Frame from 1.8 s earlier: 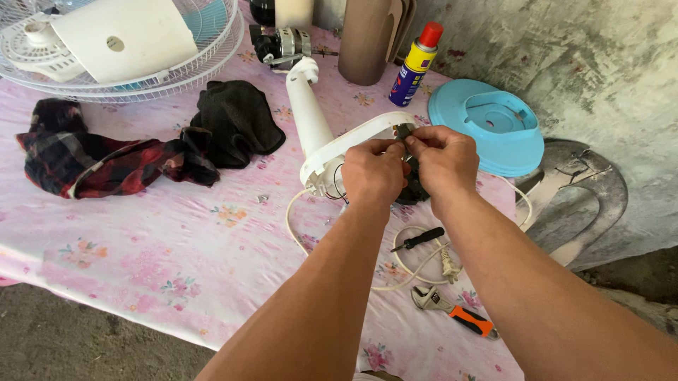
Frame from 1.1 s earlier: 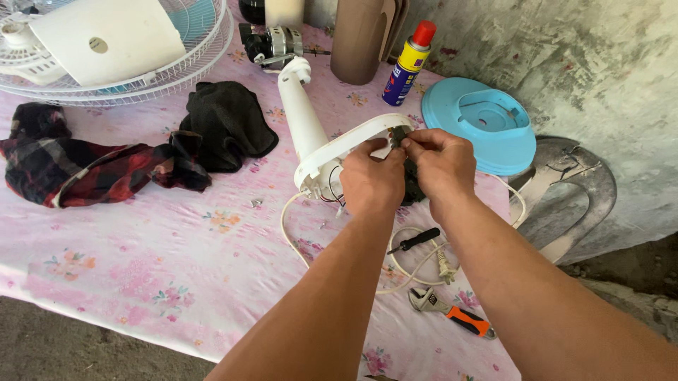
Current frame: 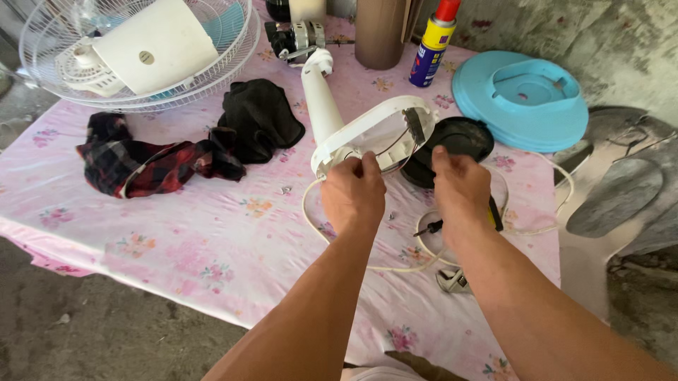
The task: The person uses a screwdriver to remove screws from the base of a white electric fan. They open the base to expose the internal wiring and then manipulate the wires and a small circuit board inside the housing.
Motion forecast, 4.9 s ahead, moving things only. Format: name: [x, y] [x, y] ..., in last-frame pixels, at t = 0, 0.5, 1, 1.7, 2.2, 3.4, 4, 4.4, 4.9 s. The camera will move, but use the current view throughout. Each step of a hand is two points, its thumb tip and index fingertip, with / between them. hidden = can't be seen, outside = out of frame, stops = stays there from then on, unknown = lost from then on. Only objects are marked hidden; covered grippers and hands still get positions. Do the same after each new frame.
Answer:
black and purple cloth: [261, 117] [261, 117] [261, 117] [261, 117] [261, 117] [261, 117] [261, 117] [232, 122] [336, 88]
left hand: [372, 154]/[373, 177] [370, 191]/[356, 180] [467, 195]/[453, 178] [442, 185]/[429, 172] [415, 177]/[399, 166] [389, 170]/[373, 154] [277, 162]/[261, 164] [268, 155]/[264, 155] [276, 28]/[298, 41]
right hand: [438, 152]/[434, 165] [423, 163]/[421, 172] [493, 226]/[480, 223] [489, 210]/[477, 206] [459, 204]/[453, 186] [402, 198]/[412, 190] [375, 223]/[387, 212] [356, 226]/[355, 224] [291, 183]/[330, 146]

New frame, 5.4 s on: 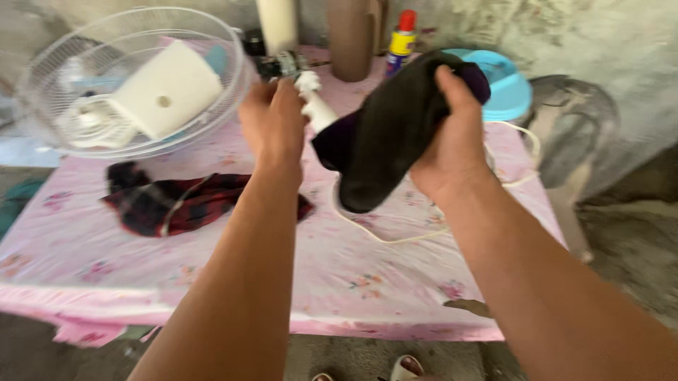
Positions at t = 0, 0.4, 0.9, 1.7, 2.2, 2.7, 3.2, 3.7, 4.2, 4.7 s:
white fan stand with open base housing: [321, 114] [321, 114] [366, 114] [367, 115] [361, 116] [360, 114] [360, 108] [356, 116] [378, 119] [368, 121]
black and purple cloth: [394, 127] [426, 156] [416, 139] [423, 133] [423, 132] [422, 148] [409, 145] [433, 134] [368, 14] [296, 122]
left hand: [288, 81]/[295, 87] [332, 115]/[324, 115] [411, 80]/[405, 83] [406, 78]/[399, 82] [401, 81]/[396, 82] [404, 80]/[397, 82] [402, 72]/[394, 76] [404, 75]/[394, 77] [348, 21]/[371, 36] [274, 83]/[272, 91]
right hand: [440, 74]/[408, 82] [454, 117]/[437, 117] [432, 119]/[422, 111] [423, 104]/[423, 113] [428, 117]/[435, 119] [440, 128]/[428, 125] [426, 116]/[417, 111] [454, 99]/[452, 103] [380, 23]/outside [379, 117]/[383, 126]

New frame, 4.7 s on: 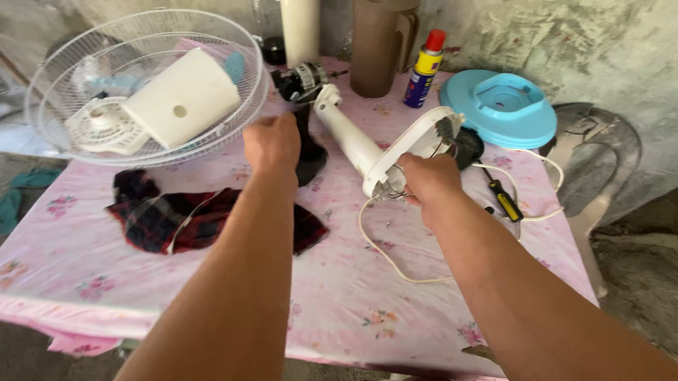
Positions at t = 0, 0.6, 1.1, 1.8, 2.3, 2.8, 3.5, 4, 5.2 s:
white fan stand with open base housing: [386, 161] [369, 155] [361, 127] [359, 121] [348, 108] [316, 124] [337, 120] [355, 132] [357, 137]
black and purple cloth: [307, 153] [268, 161] stops
small switch circuit board with wires: [446, 131] [446, 131] [446, 131] [431, 104] [418, 97] [383, 141] [391, 157] [398, 167] [392, 174]
left hand: [286, 114]/[284, 121] [340, 150]/[349, 163] [341, 113]/[345, 128] [308, 117]/[325, 136] [306, 119]/[331, 116] [286, 114]/[322, 111] [319, 94]/[343, 105] [342, 100]/[361, 111] [346, 106]/[365, 118]
right hand: [398, 157]/[401, 165] [380, 136]/[383, 158] [400, 112]/[397, 127] [421, 120]/[432, 124] [409, 116]/[421, 123] [382, 154]/[381, 154] [391, 167]/[388, 166] [414, 170]/[404, 173] [409, 178]/[408, 167]

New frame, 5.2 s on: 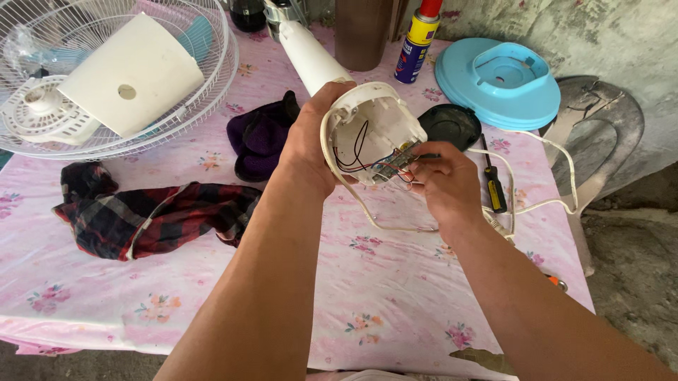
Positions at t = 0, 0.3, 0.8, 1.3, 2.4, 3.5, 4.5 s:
white fan stand with open base housing: [356, 122] [354, 122] [354, 117] [356, 115] [354, 116] [358, 111] [360, 104]
left hand: [345, 81]/[366, 96] [342, 81]/[365, 96] [337, 77]/[362, 90] [339, 77]/[362, 88] [342, 79]/[368, 87] [349, 69]/[378, 82] [351, 67]/[378, 80]
right hand: [413, 166]/[412, 154] [414, 168]/[409, 159] [404, 154]/[403, 146] [429, 186]/[425, 172] [426, 145]/[420, 178] [401, 144]/[416, 139] [356, 161]/[362, 148]

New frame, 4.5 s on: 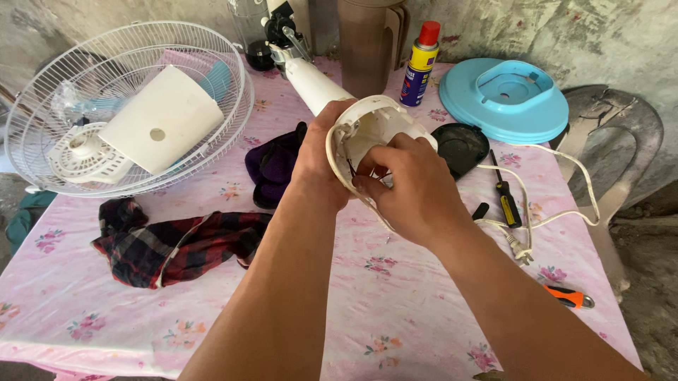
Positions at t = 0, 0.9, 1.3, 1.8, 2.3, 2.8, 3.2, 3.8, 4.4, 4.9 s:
white fan stand with open base housing: [358, 131] [358, 130] [359, 129] [356, 129] [357, 126] [351, 125] [351, 124] [350, 121] stops
small switch circuit board with wires: [386, 180] [384, 176] [390, 174] [399, 171] [416, 159] [408, 157] [414, 154] [412, 152] [412, 151] [414, 146]
left hand: [347, 100]/[373, 109] [346, 100]/[369, 107] [347, 101]/[371, 109] [342, 96]/[369, 105] [336, 93]/[365, 99] [324, 92]/[357, 93] [324, 92]/[357, 93] [320, 93]/[353, 92] [320, 92]/[354, 92] [316, 89]/[350, 87]
right hand: [356, 184]/[362, 172] [360, 176]/[366, 174] [348, 166]/[361, 171] [364, 181]/[373, 178] [460, 134]/[452, 136] [420, 138]/[418, 152] [420, 162]/[417, 171] [423, 144]/[419, 148] [430, 148]/[422, 147] [446, 154]/[436, 141]

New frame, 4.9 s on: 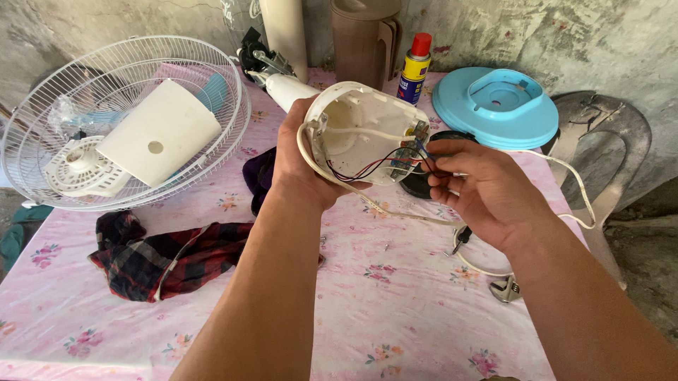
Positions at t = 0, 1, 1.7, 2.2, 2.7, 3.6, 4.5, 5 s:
small switch circuit board with wires: [410, 151] [404, 151] [402, 159] [399, 160] [399, 163] [410, 152] [415, 141] [412, 147]
right hand: [441, 159]/[432, 147] [450, 143]/[439, 113] [441, 156]/[432, 122] [412, 162]/[405, 131] [411, 161]/[404, 133] [409, 176]/[416, 140] [408, 183]/[412, 159] [425, 185]/[418, 190]

